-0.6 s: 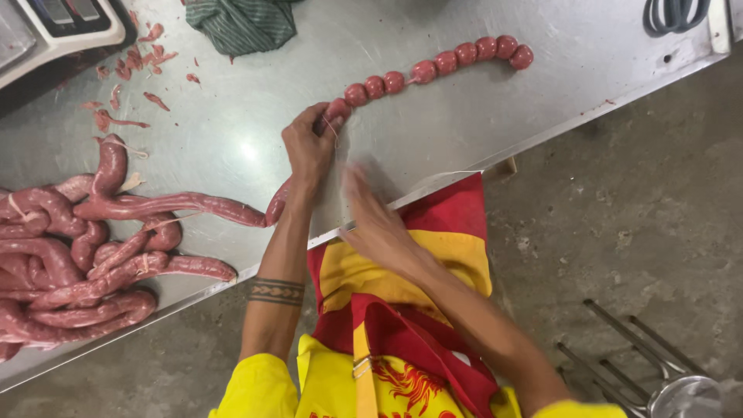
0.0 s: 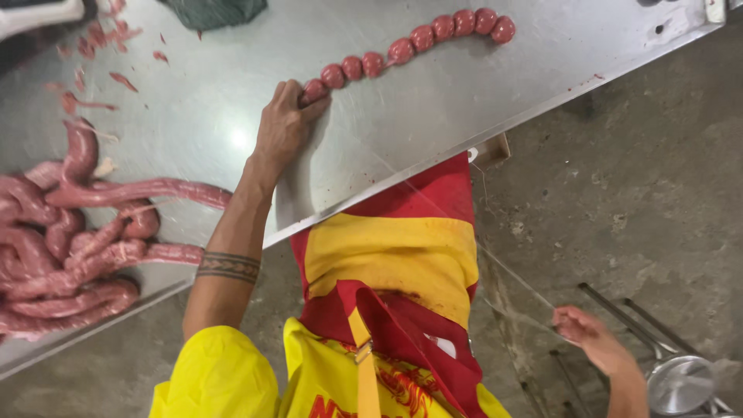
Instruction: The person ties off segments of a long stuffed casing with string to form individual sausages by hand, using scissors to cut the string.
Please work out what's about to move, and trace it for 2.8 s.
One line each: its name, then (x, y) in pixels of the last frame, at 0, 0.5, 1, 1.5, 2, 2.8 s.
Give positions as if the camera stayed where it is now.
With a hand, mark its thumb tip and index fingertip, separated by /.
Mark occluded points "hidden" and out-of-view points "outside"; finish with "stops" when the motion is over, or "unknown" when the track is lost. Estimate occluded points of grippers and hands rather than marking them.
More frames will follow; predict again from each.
partly tied sausage chain: (373, 65) (357, 64) (370, 63) (357, 55) (368, 67) (377, 86)
thin white string: (482, 247) (465, 199) (425, 123) (533, 259) (437, 92) (495, 256)
left hand: (312, 111)/(326, 102) (309, 122)/(317, 110) (305, 117)/(285, 89) (293, 111)/(300, 96) (295, 145)/(256, 107) (290, 148)/(308, 136)
right hand: (562, 332)/(555, 324) (620, 299)/(641, 283) (303, 131)/(295, 102) (582, 318)/(575, 301) (495, 52)/(516, 24) (580, 251)/(574, 244)

